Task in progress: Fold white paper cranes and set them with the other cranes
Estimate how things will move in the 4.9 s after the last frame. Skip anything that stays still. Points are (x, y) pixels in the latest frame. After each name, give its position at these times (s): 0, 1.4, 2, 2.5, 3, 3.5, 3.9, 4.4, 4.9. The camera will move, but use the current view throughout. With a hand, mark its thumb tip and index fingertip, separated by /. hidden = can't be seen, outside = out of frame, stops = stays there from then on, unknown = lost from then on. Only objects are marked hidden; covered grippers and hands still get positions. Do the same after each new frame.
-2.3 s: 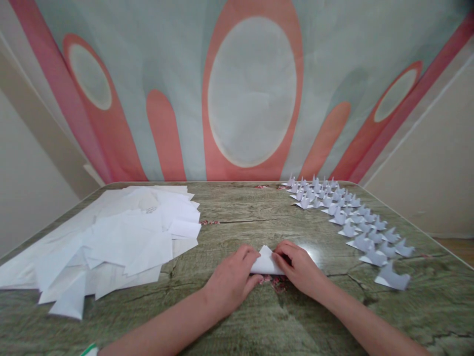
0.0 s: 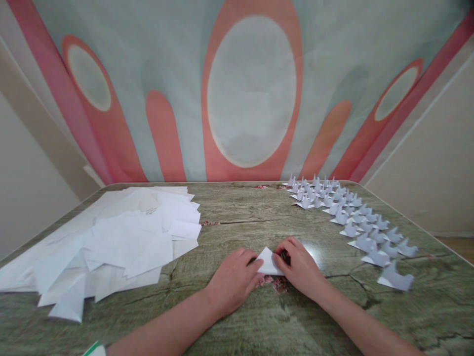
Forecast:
left hand: (262, 278)/(266, 264) (264, 279)/(270, 264) (263, 279)/(270, 265) (263, 279)/(271, 265) (269, 282)/(270, 265) (270, 285)/(270, 265) (269, 286)/(270, 264) (269, 289)/(270, 264) (269, 290)/(270, 264)
right hand: (279, 255)/(278, 257) (289, 271)/(279, 264) (291, 273)/(279, 265) (291, 275)/(280, 266) (281, 282)/(269, 268) (278, 283)/(269, 270) (277, 291)/(270, 274) (279, 298)/(275, 278) (295, 289)/(297, 282)

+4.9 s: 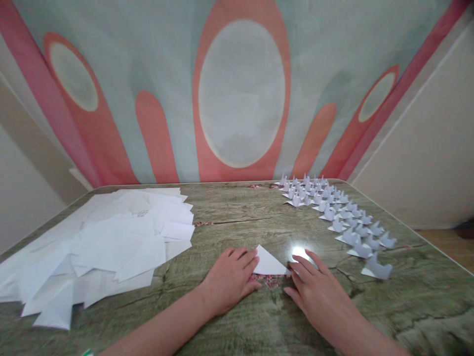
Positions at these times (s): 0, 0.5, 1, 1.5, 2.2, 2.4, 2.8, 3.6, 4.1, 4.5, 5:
left hand: (261, 287)/(262, 262) (262, 285)/(262, 262) (269, 303)/(265, 274) (250, 306)/(242, 274) (249, 298)/(246, 278) (246, 295)/(247, 278) (241, 279)/(246, 261) (240, 269)/(246, 264) (244, 273)/(248, 258) stops
right hand: (286, 285)/(288, 278) (277, 283)/(267, 274) (276, 283)/(268, 274) (279, 284)/(269, 275) (292, 265)/(279, 262) (274, 265)/(269, 253) (273, 261)/(271, 253) (270, 264)/(268, 261) (268, 263)/(267, 270) (271, 258)/(272, 274) (271, 259)/(270, 273)

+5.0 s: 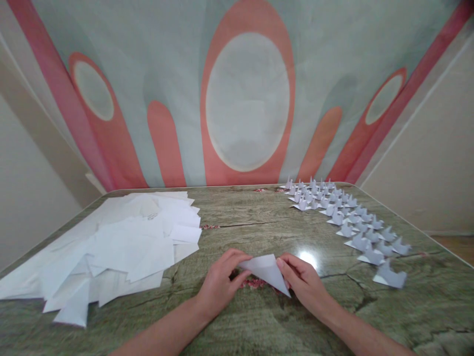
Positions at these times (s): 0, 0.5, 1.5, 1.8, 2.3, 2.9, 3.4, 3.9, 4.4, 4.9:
white folded origami paper: (267, 270) (267, 269) (271, 269) (270, 270) (270, 270) (269, 271) (267, 270) (262, 262) (261, 261) (259, 260)
left hand: (250, 273)/(253, 260) (249, 272)/(254, 260) (255, 285)/(261, 282) (258, 287)/(268, 285) (254, 286)/(262, 284) (253, 286)/(261, 284) (248, 281)/(257, 281) (251, 277)/(251, 281) (248, 267)/(246, 273) (250, 273)/(253, 262)
right hand: (278, 262)/(278, 276) (278, 261)/(279, 277) (283, 255)/(284, 267) (282, 255)/(283, 266) (287, 258)/(287, 264) (287, 268)/(272, 252) (289, 274)/(266, 272) (278, 275)/(268, 274) (273, 256)/(275, 268) (267, 252)/(273, 260)

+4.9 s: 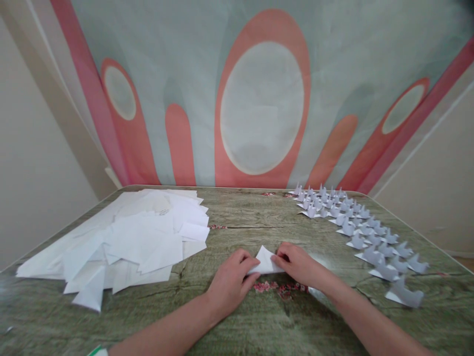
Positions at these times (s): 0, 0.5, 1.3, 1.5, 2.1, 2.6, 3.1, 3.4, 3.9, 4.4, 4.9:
left hand: (256, 276)/(260, 265) (274, 298)/(274, 263) (262, 277)/(271, 263) (262, 275)/(271, 263) (263, 276)/(271, 264) (263, 276)/(271, 263) (260, 280)/(269, 263) (259, 281)/(268, 264) (258, 282)/(266, 263) (265, 280)/(269, 263) (266, 281)/(269, 262)
right hand: (274, 256)/(280, 265) (275, 257)/(280, 264) (280, 257)/(281, 263) (281, 258)/(282, 264) (276, 259)/(270, 259) (278, 273)/(264, 261) stops

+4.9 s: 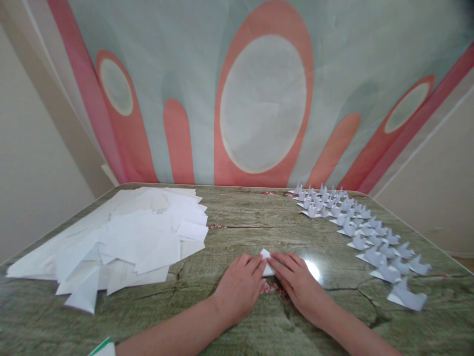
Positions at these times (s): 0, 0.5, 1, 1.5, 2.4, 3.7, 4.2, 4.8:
left hand: (266, 282)/(269, 263) (263, 277)/(270, 262) (266, 278)/(270, 264) (270, 286)/(271, 262) (267, 281)/(264, 253) stops
right hand: (279, 274)/(267, 262) (279, 274)/(267, 262) (279, 274)/(267, 263) (278, 274)/(267, 261) (274, 275)/(263, 260) (269, 283)/(266, 267) (283, 275)/(287, 265) (284, 274)/(271, 264)

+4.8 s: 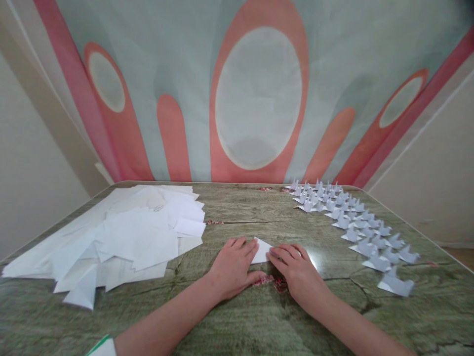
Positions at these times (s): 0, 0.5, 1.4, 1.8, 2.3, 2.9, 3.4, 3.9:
white folded origami paper: (261, 252) (262, 250) (259, 254) (259, 253) (258, 255) (258, 258) (267, 261) (270, 261)
left hand: (266, 275)/(261, 247) (276, 288)/(269, 262) (248, 291)/(245, 269) (246, 287)/(244, 271) unknown
right hand: (279, 267)/(267, 257) (275, 267)/(268, 257) (290, 264)/(284, 256) (293, 262)/(285, 260) (266, 259)/(263, 237) (262, 263)/(257, 242) (285, 269)/(277, 269) (288, 269)/(274, 265)

